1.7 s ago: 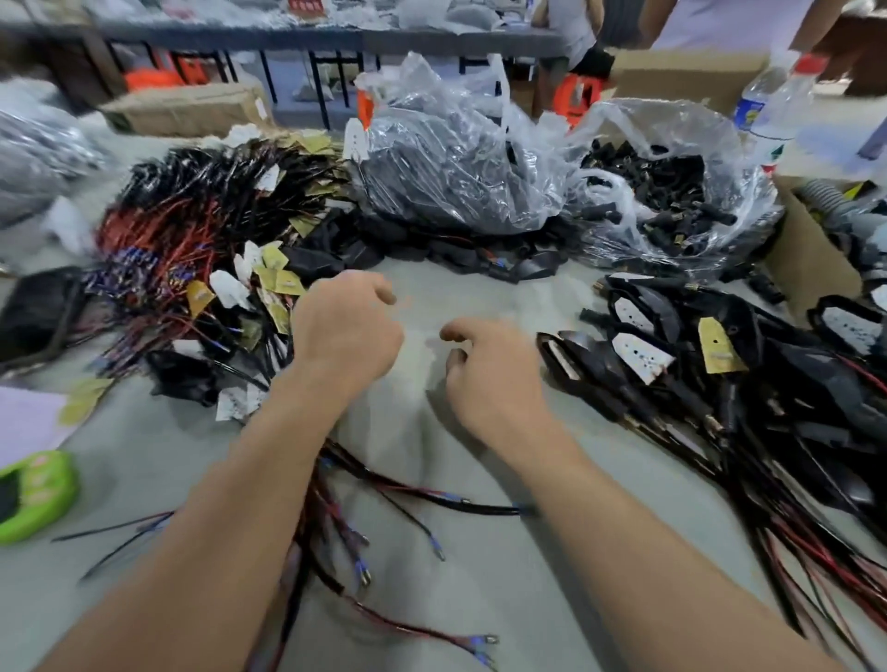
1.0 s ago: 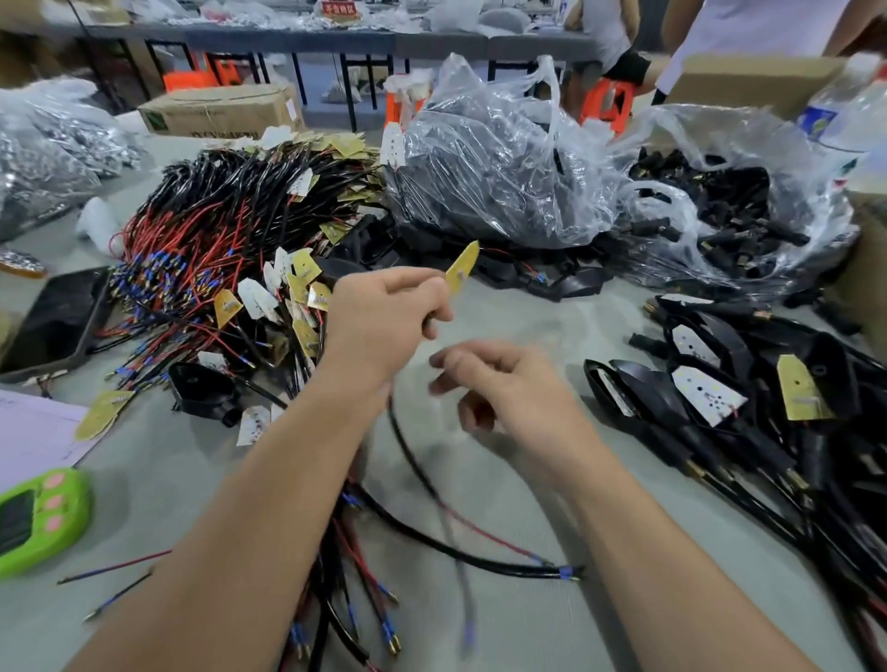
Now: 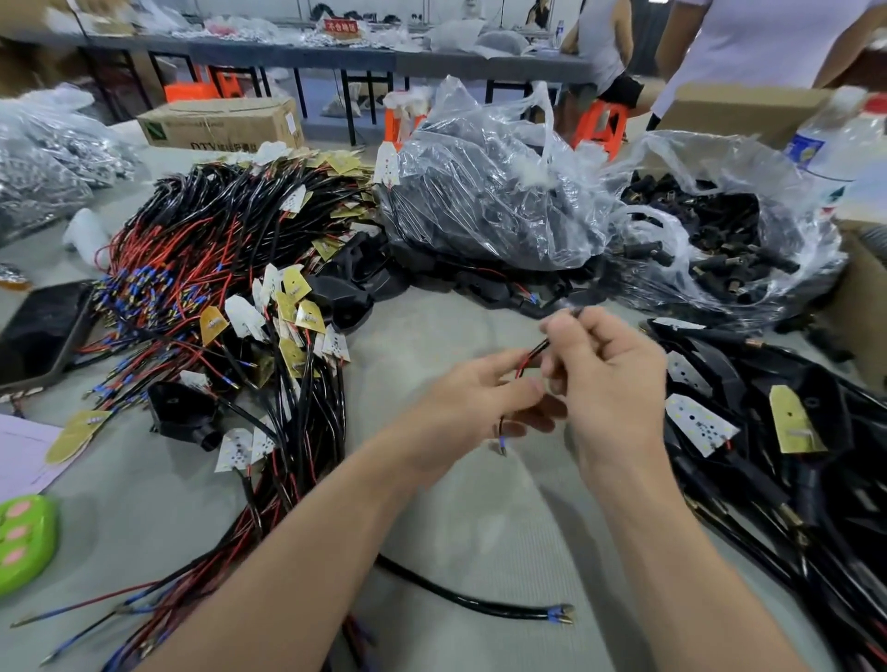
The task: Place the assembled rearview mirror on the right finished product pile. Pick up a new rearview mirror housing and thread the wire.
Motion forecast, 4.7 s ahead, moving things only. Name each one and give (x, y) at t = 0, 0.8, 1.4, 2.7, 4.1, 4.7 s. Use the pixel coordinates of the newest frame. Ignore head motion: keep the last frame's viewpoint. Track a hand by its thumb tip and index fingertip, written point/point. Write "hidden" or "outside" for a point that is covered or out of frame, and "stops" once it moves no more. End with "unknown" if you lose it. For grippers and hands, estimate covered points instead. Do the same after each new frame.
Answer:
black cable with LED board: (538, 349) (636, 319) (645, 317) (667, 336) (667, 343) (645, 345)
black plastic mirror housing: (340, 299) (356, 297) (475, 341) (523, 381) (511, 357) (502, 355)
left hand: (545, 383)/(565, 379) (332, 304)/(350, 267) (486, 378)/(469, 324) (505, 422)/(505, 367) (502, 388)/(500, 333) (500, 388)/(495, 329)
right hand: (553, 320)/(548, 346) (551, 340)/(541, 348) (561, 345)/(558, 333) (582, 335)/(580, 330) (565, 349)/(550, 342) (510, 373)/(514, 355)

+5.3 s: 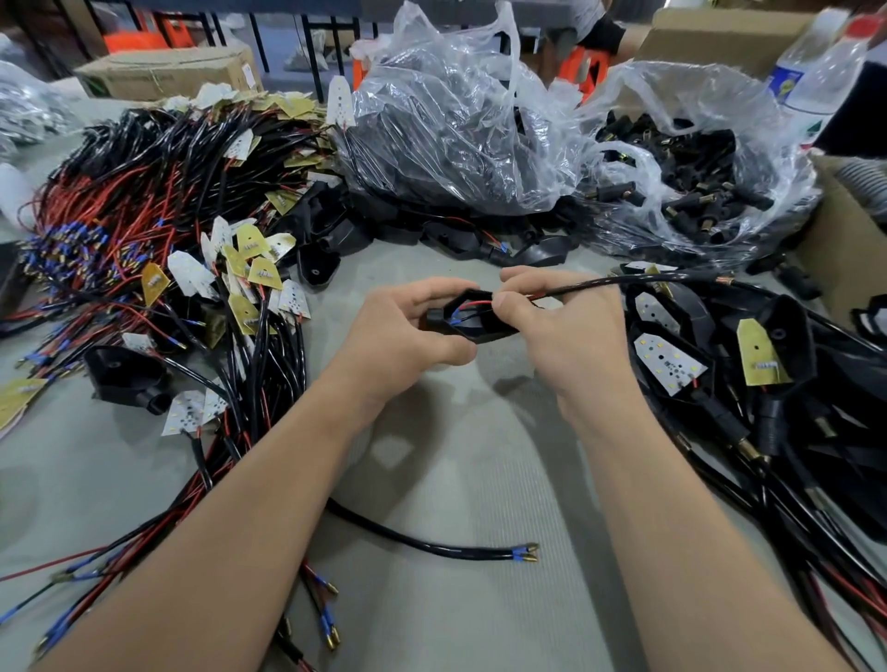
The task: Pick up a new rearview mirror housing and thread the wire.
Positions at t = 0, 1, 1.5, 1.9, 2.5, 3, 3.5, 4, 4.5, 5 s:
black cable with LED board: (638, 278) (617, 284) (609, 289) (603, 290) (480, 274) (498, 401) (504, 450) (480, 448) (446, 466) (457, 465)
black plastic mirror housing: (474, 316) (486, 311) (492, 307) (488, 290) (563, 266) (576, 274) (554, 302) (548, 310) (486, 359) (499, 337)
left hand: (471, 357)/(481, 296) (447, 301)/(482, 295) (454, 304)/(475, 287) (414, 274)/(451, 300) (364, 261)/(366, 247) (456, 347)/(487, 360) (444, 314)/(472, 294) (502, 306)/(502, 296) (477, 329)/(490, 320) (492, 331)/(490, 291)
right hand: (497, 300)/(495, 296) (471, 321)/(456, 310) (472, 302)/(473, 289) (480, 309)/(499, 238) (576, 241)/(558, 251) (593, 251)/(582, 228) (545, 274)/(535, 258) (527, 293)/(547, 261) (476, 350)/(470, 267) (487, 322)/(479, 256)

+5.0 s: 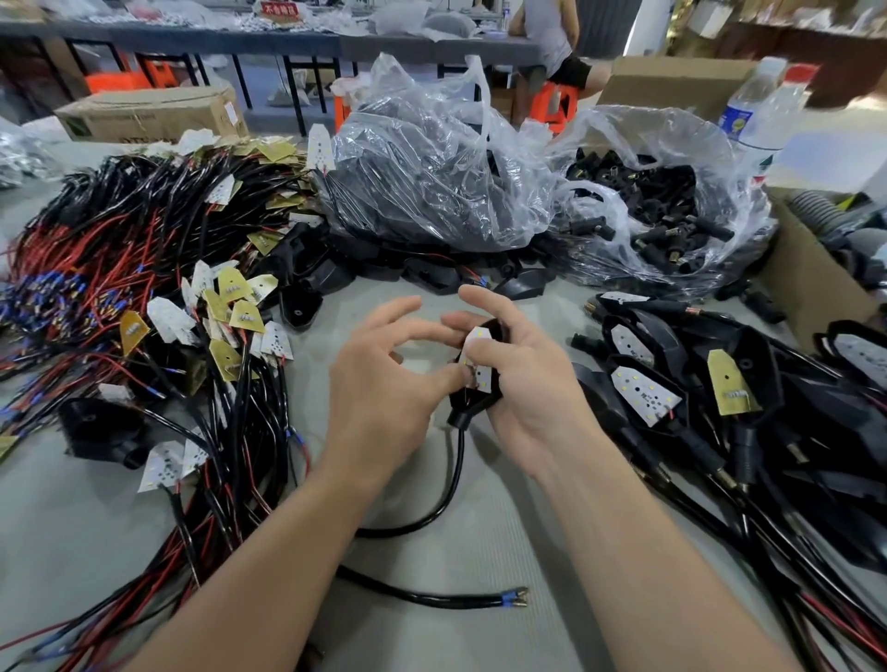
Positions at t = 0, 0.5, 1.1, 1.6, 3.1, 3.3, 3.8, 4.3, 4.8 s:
black cable with LED board: (441, 506) (456, 437) (446, 398) (363, 414) (507, 305) (497, 301) (521, 284) (542, 280) (551, 283)
black plastic mirror housing: (478, 374) (551, 340) (547, 345) (443, 482) (449, 480) (440, 454) (427, 418) (442, 369) (438, 389)
left hand: (471, 369)/(467, 330) (481, 391)/(483, 378) (420, 349)/(399, 392) (373, 315)/(396, 325) (423, 448)/(478, 391) (424, 438)/(459, 376) (428, 395)/(449, 350) (433, 345)/(422, 342) (440, 360)/(429, 387)
right hand: (466, 359)/(456, 295) (544, 341)/(566, 297) (545, 340)/(566, 308) (448, 370)/(433, 378) (595, 275)/(596, 263) (594, 282)/(593, 271) (430, 375)/(418, 344) (462, 350)/(452, 329) (527, 296)/(508, 285)

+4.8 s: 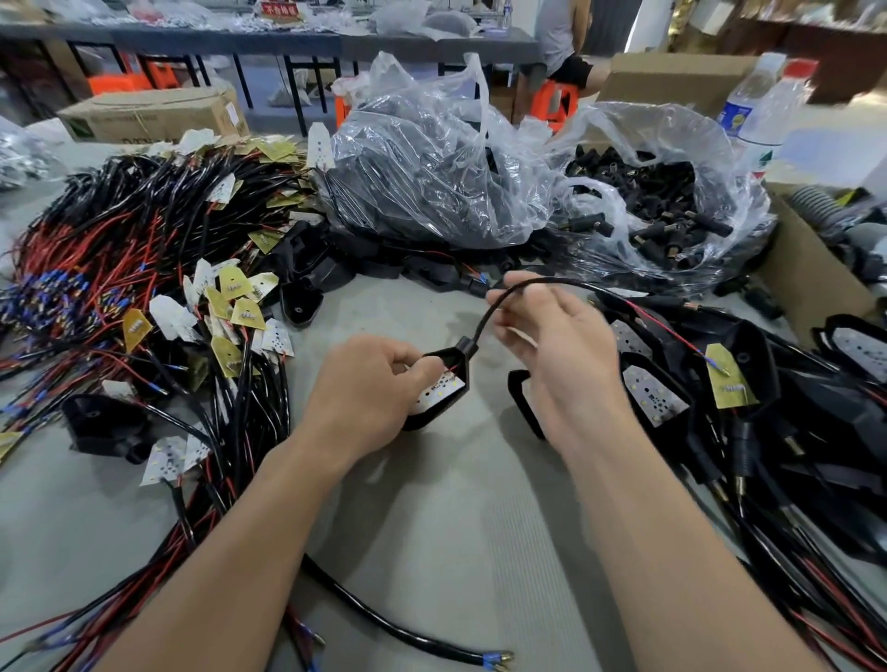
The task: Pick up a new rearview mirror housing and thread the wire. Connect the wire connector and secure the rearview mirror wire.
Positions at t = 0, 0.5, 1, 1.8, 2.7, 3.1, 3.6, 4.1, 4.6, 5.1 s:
black cable with LED board: (547, 280) (469, 337) (422, 373) (401, 448) (398, 456) (399, 454) (393, 461) (394, 466) (412, 430) (417, 428)
black plastic mirror housing: (437, 385) (485, 503) (495, 524) (511, 531) (511, 537) (511, 537) (509, 540) stops
black rubber connector stem: hidden hidden hidden hidden (489, 317) (507, 323) (511, 321) (505, 327) (499, 322) (477, 341)
left hand: (438, 356)/(427, 383) (446, 326)/(461, 359) (420, 323)/(433, 326) (424, 359)/(434, 358) (417, 349)/(445, 333) (442, 347)/(462, 333) (440, 362)/(460, 366) (442, 362)/(462, 366) (432, 359)/(439, 357) (454, 361)/(451, 349)
right hand: (523, 293)/(505, 282) (464, 346)/(466, 373) (426, 386)/(428, 394) (594, 294)/(604, 296) (495, 315)/(502, 297) (512, 321)/(515, 304) (514, 323)/(517, 298) (506, 332)/(502, 302) (497, 326)/(508, 301) (499, 308)/(471, 323)

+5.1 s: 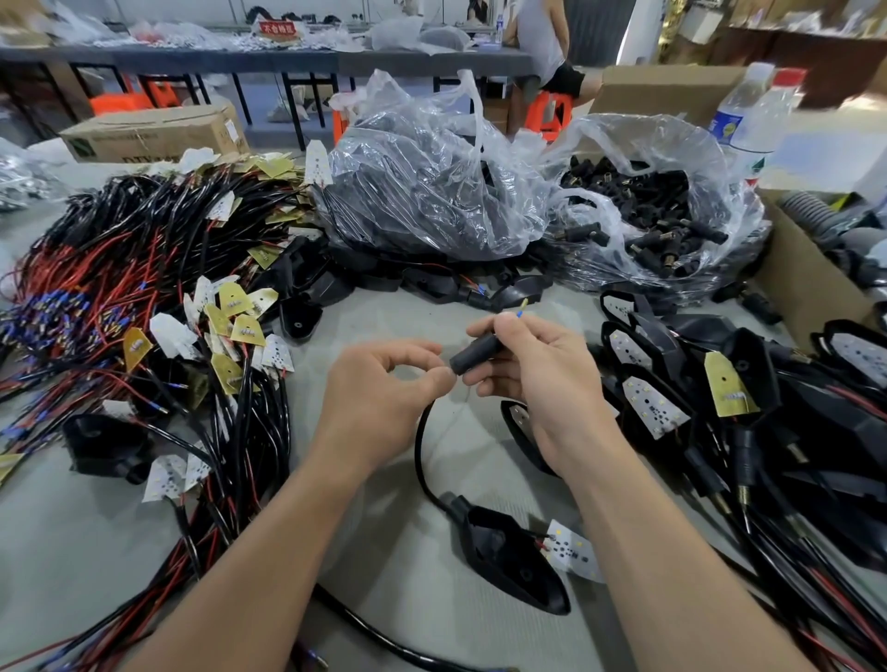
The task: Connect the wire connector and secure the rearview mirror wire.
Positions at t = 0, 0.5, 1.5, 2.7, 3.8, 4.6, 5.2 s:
black cable with LED board: (419, 441) (421, 473) (433, 444) (414, 451) (433, 441) (422, 451) (427, 434)
black rubber connector stem: (477, 352) (474, 364) (435, 352) (404, 349) (417, 341) (411, 353) (409, 340)
left hand: (455, 372)/(451, 361) (476, 382)/(484, 340) (429, 334)/(438, 312) (381, 319)/(388, 322) (390, 323)/(397, 325) (390, 326)/(400, 329) (382, 319)/(388, 325)
right hand: (498, 319)/(470, 334) (495, 309)/(474, 333) (469, 332)/(454, 333) (438, 404)/(455, 431) (449, 388)/(465, 411) (452, 390)/(475, 418) (458, 350)/(448, 373)

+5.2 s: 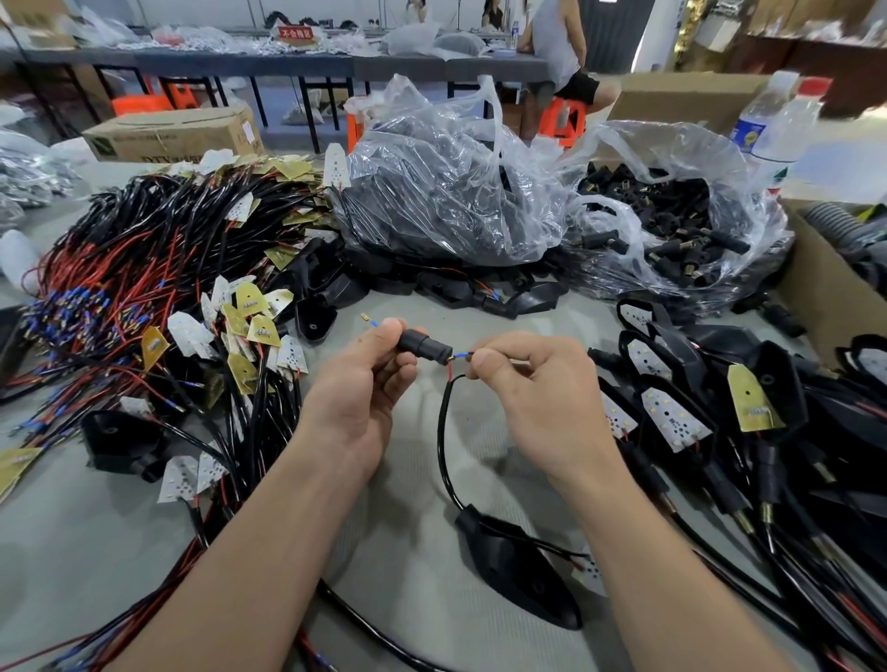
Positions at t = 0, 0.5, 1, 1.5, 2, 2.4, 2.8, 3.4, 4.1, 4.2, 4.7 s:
black cable with LED board: (441, 441) (446, 439) (436, 448) (438, 446) (429, 448) (425, 454) (427, 458) (443, 451) (468, 490) (461, 462) (431, 466)
black rubber connector stem: (424, 345) (429, 340) (439, 349) (437, 348) (425, 344) (423, 345) (425, 346) (434, 339) (422, 365) (418, 357) (412, 371)
left hand: (398, 323)/(403, 330) (402, 317)/(412, 325) (412, 322)/(422, 319) (409, 324)/(418, 321) (398, 321)/(410, 321) (403, 317)/(414, 329) (401, 319)/(409, 322) (404, 320)/(419, 316) (403, 320)/(423, 327) (393, 317)/(414, 324) (399, 324)/(421, 336)
right hand: (474, 356)/(464, 380) (483, 361)/(471, 368) (458, 368)/(463, 386) (464, 363)/(461, 380) (463, 359)/(466, 380) (454, 369)/(445, 384) (449, 361)/(448, 387) (473, 361)/(486, 345) (455, 401)/(424, 382) (451, 401)/(418, 372) (411, 395)/(412, 425)

